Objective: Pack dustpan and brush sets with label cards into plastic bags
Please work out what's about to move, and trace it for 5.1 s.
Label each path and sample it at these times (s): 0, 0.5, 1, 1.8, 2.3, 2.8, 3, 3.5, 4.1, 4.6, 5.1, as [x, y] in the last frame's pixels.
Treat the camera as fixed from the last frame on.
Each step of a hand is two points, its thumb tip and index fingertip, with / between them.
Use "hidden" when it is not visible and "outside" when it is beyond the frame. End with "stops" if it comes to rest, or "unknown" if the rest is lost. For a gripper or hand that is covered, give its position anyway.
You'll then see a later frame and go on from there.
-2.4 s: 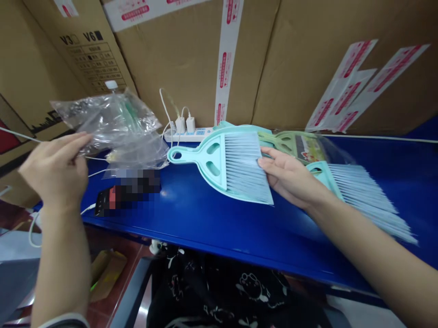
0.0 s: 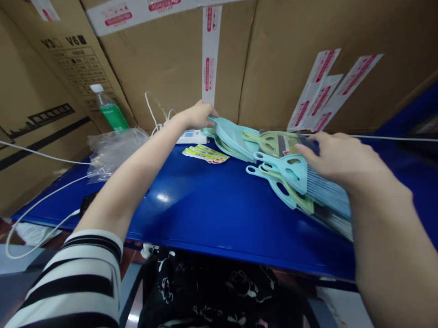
light blue dustpan: [234, 135] [243, 137] stops
light green dustpan: [277, 143] [277, 143] [289, 143] [218, 154] [209, 171] [207, 174] [213, 183] [207, 198] [196, 181] [205, 178] [222, 161]
green brush with grey bristles: [281, 144] [281, 144] [293, 143] [218, 154] [207, 172] [205, 174] [209, 182] [202, 196] [189, 181] [197, 176] [212, 158]
clear plastic bag: [293, 144] [293, 144] [301, 145] [229, 164] [215, 179] [213, 181] [218, 188] [218, 204] [208, 186] [214, 187] [123, 138]
colorful label card: [290, 144] [290, 144] [305, 143] [233, 155] [222, 171] [218, 173] [230, 183] [204, 143] hidden hidden hidden
left hand: [212, 126]/[217, 123] [222, 130]/[231, 129] [260, 143]/[263, 138] [185, 160]/[186, 155] [179, 176]/[184, 170] [180, 178]/[184, 172] [183, 182]/[187, 176] [176, 195]/[181, 193] [159, 183]/[170, 175] [171, 178]/[184, 167] [85, 151]/[94, 144]

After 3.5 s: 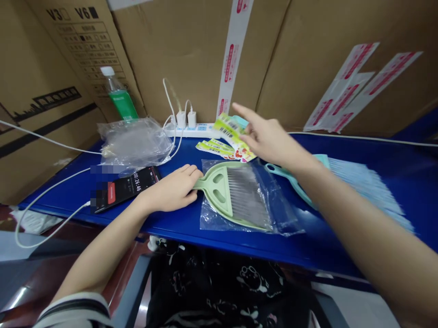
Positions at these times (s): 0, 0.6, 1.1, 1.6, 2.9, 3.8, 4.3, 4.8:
light green dustpan: [234, 194] [227, 176] [242, 171] [263, 154] [257, 165] [282, 132] [310, 138] [308, 131]
green brush with grey bristles: [231, 191] [225, 175] [238, 169] [256, 151] [264, 157] [367, 155] [358, 157] [362, 157]
clear plastic bag: [245, 200] [235, 181] [240, 183] [150, 125] [139, 139] stops
colorful label card: [234, 136] hidden hidden hidden [227, 147] stops
left hand: [196, 189]/[200, 187] [180, 176]/[190, 168] [192, 171]/[207, 160] [110, 137]/[122, 129] [218, 176]/[211, 164] [250, 124]/[256, 122] [278, 135]/[281, 138] [302, 160]/[289, 145]
right hand: [241, 139]/[232, 111] [255, 153]/[253, 146] [252, 169]/[241, 157] [268, 154]/[258, 145] [238, 190]/[243, 194] [313, 158]/[322, 173] [334, 171]/[332, 179] [331, 170]/[330, 178]

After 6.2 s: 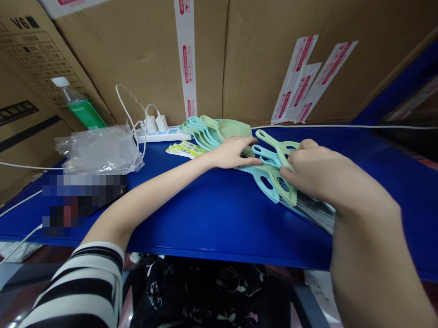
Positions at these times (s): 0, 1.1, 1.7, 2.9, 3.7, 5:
light blue hand brush: [275, 159] [270, 167] [280, 168] [294, 164] [303, 146] [305, 137]
green brush with grey bristles: [294, 151] [278, 158] [283, 155] [298, 156] [307, 139] [307, 127]
light blue hand brush: hidden [272, 175] hidden [287, 169] [305, 183] [295, 179]
left hand: [261, 165]/[258, 145] [244, 173]/[246, 138] [240, 177]/[244, 159] [284, 173]/[278, 154] [291, 197]/[287, 179] [255, 174]/[268, 162]
right hand: [284, 164]/[288, 171] [260, 179]/[279, 182] [270, 183]/[280, 169] [298, 164]/[292, 162] [310, 151]/[302, 149] [305, 145]/[302, 139]

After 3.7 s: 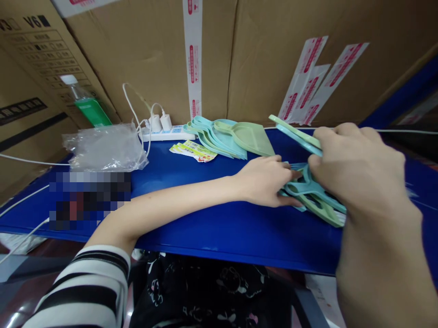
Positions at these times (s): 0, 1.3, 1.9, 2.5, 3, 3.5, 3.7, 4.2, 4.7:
light blue hand brush: [311, 148] [313, 139] [278, 168] [272, 166] [277, 165] [281, 165] [283, 166] [288, 166] [321, 189]
green brush with grey bristles: [315, 141] [315, 129] [285, 153] [279, 152] [281, 153] [287, 157] [289, 157] [296, 162] [324, 175]
light blue hand brush: [311, 185] [301, 181] [280, 180] [275, 177] [282, 177] stops
left hand: [296, 199]/[293, 181] [259, 174]/[273, 163] [251, 175]/[254, 166] [247, 167]/[250, 164] [243, 180]/[249, 157] [185, 187]/[198, 181] [166, 174]/[179, 174] [167, 182]/[175, 185] [177, 193]/[171, 198]
right hand: [317, 153]/[309, 151] [313, 147]/[309, 141] [284, 168]/[275, 166] [268, 166]/[277, 165] [267, 168]/[277, 162] [265, 166]/[279, 156] [260, 160]/[272, 155] [261, 156]/[273, 156] [225, 168]/[226, 161]

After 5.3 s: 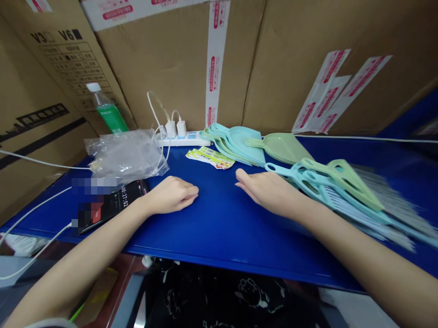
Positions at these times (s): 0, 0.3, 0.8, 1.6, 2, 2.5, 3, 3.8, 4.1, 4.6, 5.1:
left hand: [198, 194]/[185, 204] [200, 194]/[186, 203] [199, 194]/[187, 204] [200, 195]/[187, 204] [200, 195]/[187, 204] [200, 196]/[187, 205] [200, 196]/[187, 205] [201, 195]/[188, 204] [200, 195]/[188, 204] [200, 194]/[188, 204] [219, 193]/[203, 198]
right hand: [237, 184]/[239, 188] [234, 193]/[237, 199] [236, 194]/[240, 201] [239, 191]/[243, 197] [239, 192]/[243, 198] [239, 192]/[243, 196] [242, 190]/[246, 195] stops

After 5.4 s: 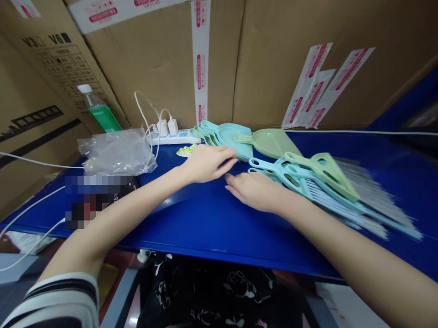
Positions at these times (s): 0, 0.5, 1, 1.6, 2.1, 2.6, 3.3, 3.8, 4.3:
light green dustpan: [272, 143] [279, 141] [248, 126] [213, 177] [210, 181] [211, 189] [215, 194] [220, 205] [219, 217]
green brush with grey bristles: [339, 179] [339, 179] [339, 179] [339, 179] [339, 179] [327, 168] [310, 153] [239, 174] [217, 190]
left hand: [234, 159]/[228, 164] [260, 145]/[261, 149] [223, 142]/[222, 144] [184, 191]/[187, 195] [182, 190]/[187, 194] [187, 198]/[195, 203] [192, 201]/[195, 197] [186, 180]/[193, 186] [188, 172]/[184, 190]
right hand: [229, 185]/[229, 185] [228, 184]/[228, 183] [228, 185]/[226, 184] [238, 191]/[237, 198] [240, 179]/[249, 187] [282, 153]/[289, 154] [275, 145]/[272, 146] [209, 184]/[205, 182] [185, 193]/[184, 188]

